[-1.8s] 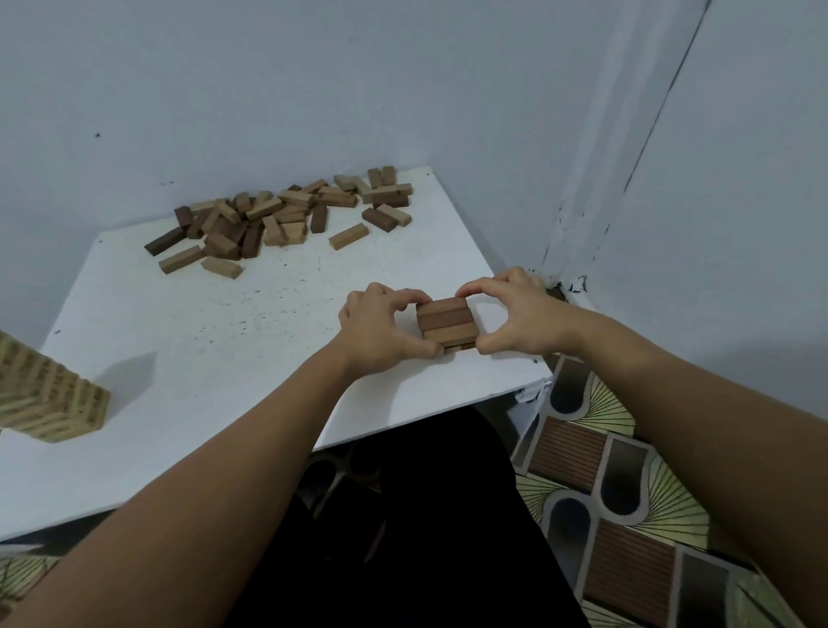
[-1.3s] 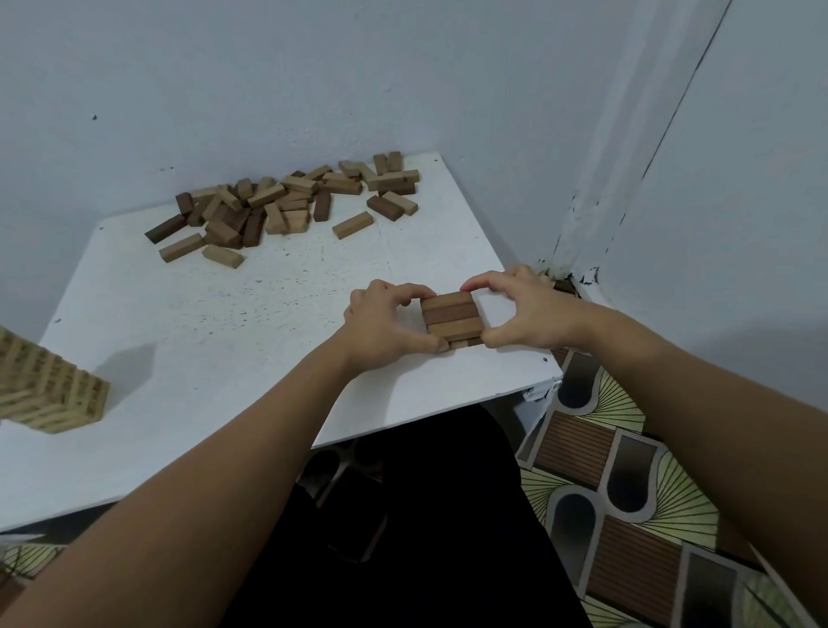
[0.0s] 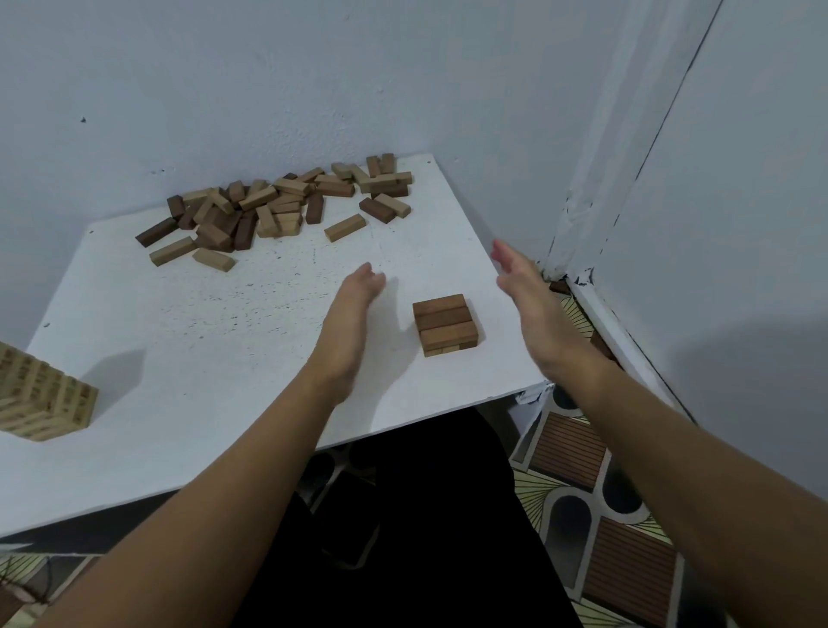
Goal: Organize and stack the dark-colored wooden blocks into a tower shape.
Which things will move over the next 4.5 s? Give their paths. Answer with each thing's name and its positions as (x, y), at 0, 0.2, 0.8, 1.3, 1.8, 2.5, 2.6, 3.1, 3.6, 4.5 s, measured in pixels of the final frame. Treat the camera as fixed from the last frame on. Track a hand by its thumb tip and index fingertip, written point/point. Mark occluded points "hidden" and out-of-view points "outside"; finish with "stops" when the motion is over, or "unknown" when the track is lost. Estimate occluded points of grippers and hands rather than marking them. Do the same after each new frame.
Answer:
row of three wooden blocks, dark middle: (376, 210) (376, 210) (376, 210) (376, 210) (376, 210) (359, 223) (352, 232) (300, 305) (283, 356) (287, 356)
left hand: (385, 276)/(374, 264) (381, 267)/(388, 259) (404, 284)/(433, 286) (380, 274)/(401, 268) (342, 257)/(334, 228) (339, 240)/(349, 235) (350, 244)/(353, 241) (296, 322)/(300, 313) (281, 391)/(266, 348) (283, 383)/(277, 332)
right hand: (497, 276)/(491, 243) (486, 265)/(474, 249) (471, 275)/(462, 265) (474, 262)/(455, 252) (399, 243)/(398, 229) (380, 229)/(361, 221) (371, 238)/(352, 231) (310, 304)/(292, 303) (298, 357)/(296, 326) (300, 378)/(294, 324)

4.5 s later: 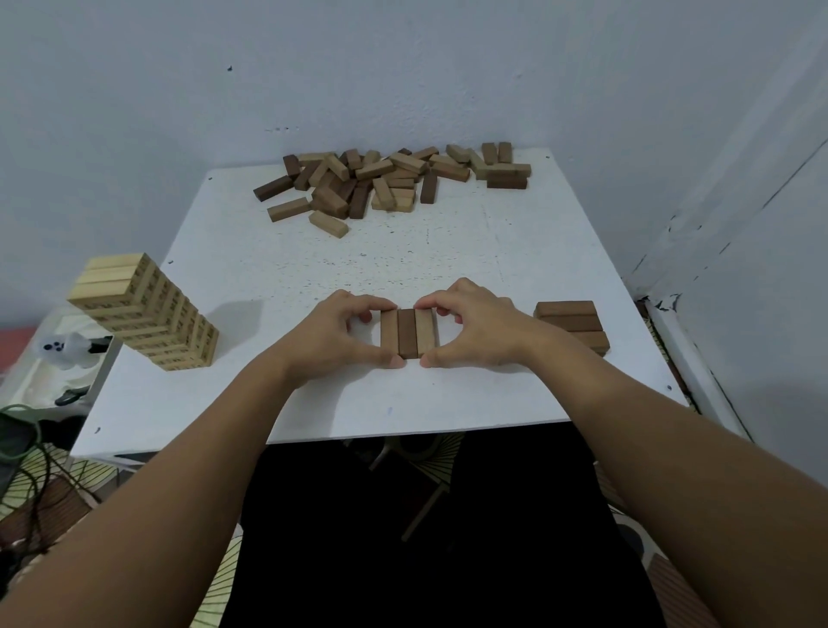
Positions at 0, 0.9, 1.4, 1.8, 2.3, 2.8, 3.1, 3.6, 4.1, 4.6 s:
row of three wooden blocks, dark middle: (408, 333) (414, 326) (550, 305) (580, 317) stops
left hand: (403, 359)/(398, 307) (413, 359)/(412, 305) (553, 336)/(542, 279) (591, 348)/(570, 293) (577, 363)/(554, 282) (559, 352)/(554, 301) (568, 353)/(555, 301) (576, 357)/(557, 302) stops
right hand: (420, 357)/(414, 302) (425, 357)/(416, 297) (563, 339)/(553, 275) (593, 349)/(579, 288) (598, 354)/(585, 277) (593, 355)/(583, 290) (592, 354)/(584, 294) (591, 353)/(584, 288) (589, 350)/(583, 293) (589, 353)/(581, 286)

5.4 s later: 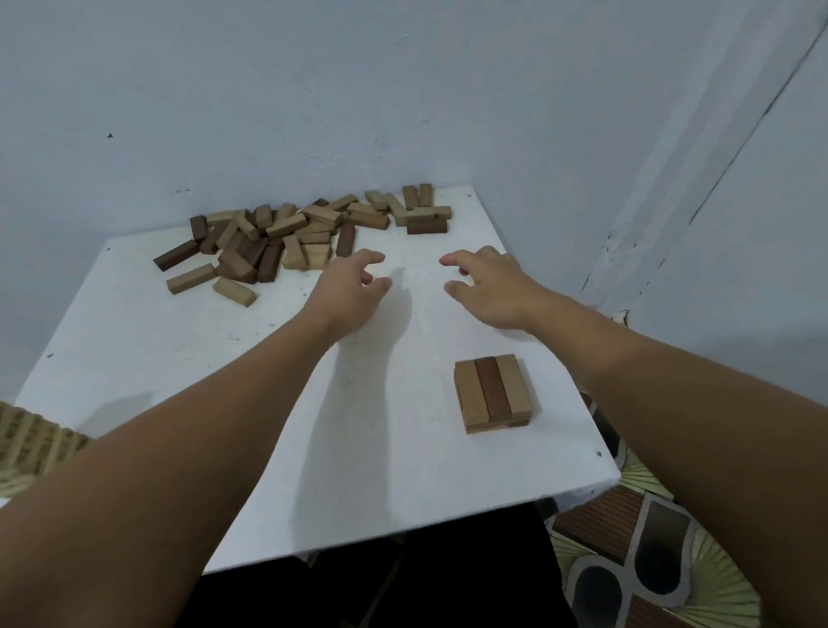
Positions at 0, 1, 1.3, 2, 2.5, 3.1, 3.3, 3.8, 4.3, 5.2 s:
row of three wooden blocks, dark middle: (427, 227) (424, 247) (391, 279) (318, 375) (305, 417) (308, 419) (307, 418) (299, 408) stops
left hand: (387, 273)/(382, 252) (419, 254)/(407, 236) (383, 289)/(368, 272) (323, 397)/(281, 393) (286, 430)/(272, 401) (310, 456)/(285, 408) (337, 454)/(289, 403) (290, 452)/(261, 364) (280, 446)/(267, 387) (278, 454)/(257, 425)
right hand: (450, 279)/(442, 260) (433, 222)/(432, 226) (403, 235)/(424, 251) (356, 333)/(375, 347) (326, 391)/(342, 386) (340, 400)/(337, 392) (338, 399)/(340, 389) (354, 408)/(343, 389) (340, 409)/(334, 394) (331, 420)/(333, 414)

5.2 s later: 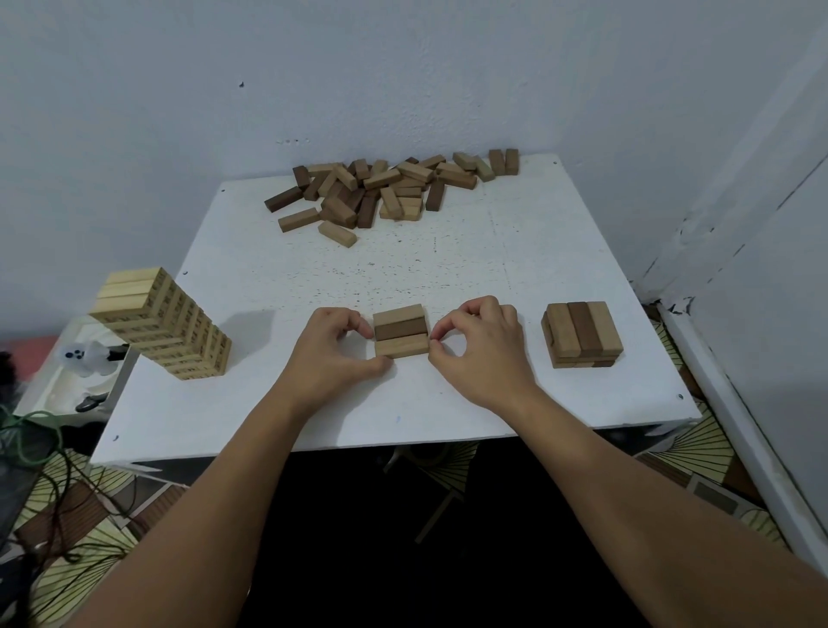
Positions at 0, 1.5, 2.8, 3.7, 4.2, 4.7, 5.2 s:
row of three wooden blocks, dark middle: (401, 330) (402, 329) (545, 297) (588, 320) stops
left hand: (385, 365)/(370, 338) (393, 360)/(356, 324) (536, 328)/(527, 273) (581, 352)/(565, 298) (581, 352)/(565, 295) (577, 351)/(558, 291) (550, 275)/(532, 270)
right hand: (432, 342)/(432, 337) (427, 339)/(437, 287) (574, 321)/(556, 262) (618, 351)/(596, 288) (619, 353)/(599, 288) (615, 355)/(599, 280) (651, 282)/(629, 269)

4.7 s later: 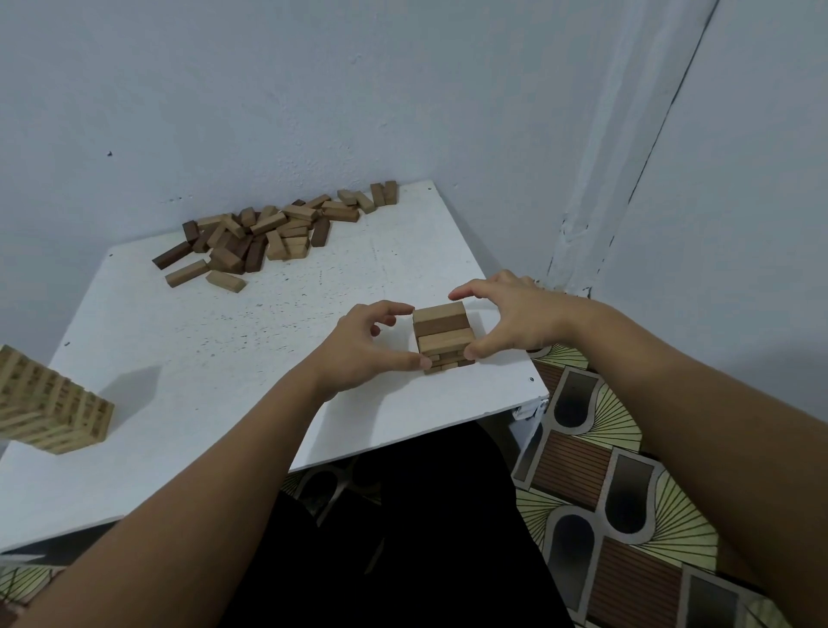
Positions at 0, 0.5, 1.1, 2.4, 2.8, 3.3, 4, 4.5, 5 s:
row of three tan wooden blocks: (378, 194) (378, 194) (378, 194) (378, 194) (378, 194) (378, 198) (346, 270) (306, 354) (299, 381)
left hand: (430, 357)/(415, 306) (379, 295)/(385, 290) (398, 304)/(439, 307) (337, 248)/(327, 227) (368, 225)/(359, 194) (360, 223)/(362, 210) (322, 279)/(336, 285) (288, 376)/(292, 373) (293, 416)/(284, 350)
right hand: (464, 354)/(449, 290) (477, 287)/(472, 277) (469, 293)/(453, 289) (398, 243)/(393, 232) (409, 219)/(382, 196) (403, 213)/(376, 198) (376, 272)/(356, 276) (335, 366)/(305, 374) (318, 416)/(316, 343)

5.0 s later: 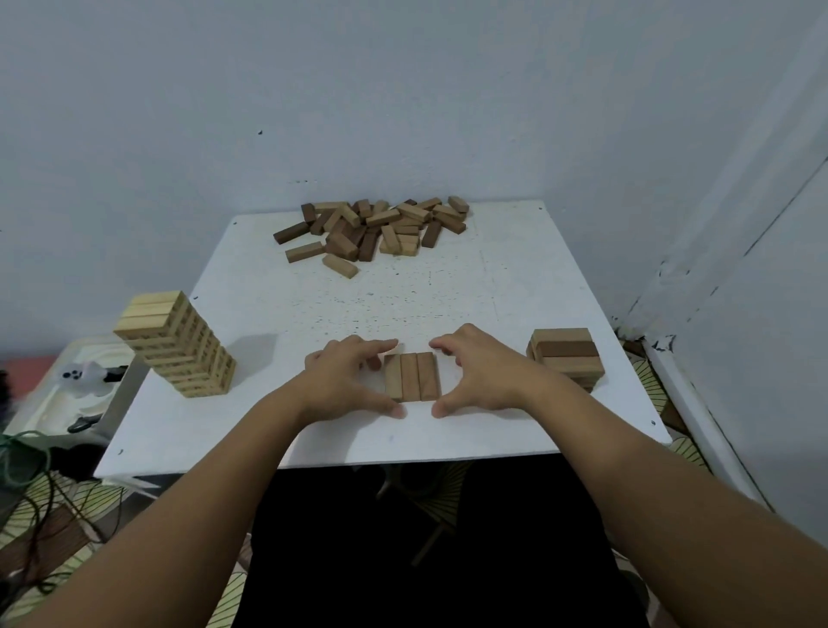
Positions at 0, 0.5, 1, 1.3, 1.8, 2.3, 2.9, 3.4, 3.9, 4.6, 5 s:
row of three tan wooden blocks: (411, 375) (414, 381) (422, 344) (511, 332) (572, 344) stops
left hand: (411, 409)/(399, 343) (413, 405)/(408, 353) (422, 373)/(417, 315) (515, 360)/(506, 306) (575, 367)/(562, 318) (574, 382)/(553, 306) (555, 376)/(546, 331) (559, 375)/(545, 331) (565, 378)/(547, 331) (445, 294)/(440, 275) (428, 259)/(420, 246)
right hand: (431, 414)/(429, 341) (422, 406)/(416, 351) (436, 371)/(423, 313) (526, 357)/(512, 301) (584, 370)/(567, 311) (589, 376)/(575, 302) (590, 378)/(572, 318) (591, 377)/(570, 321) (589, 378)/(570, 322) (548, 275)/(534, 280) (478, 263)/(469, 241)

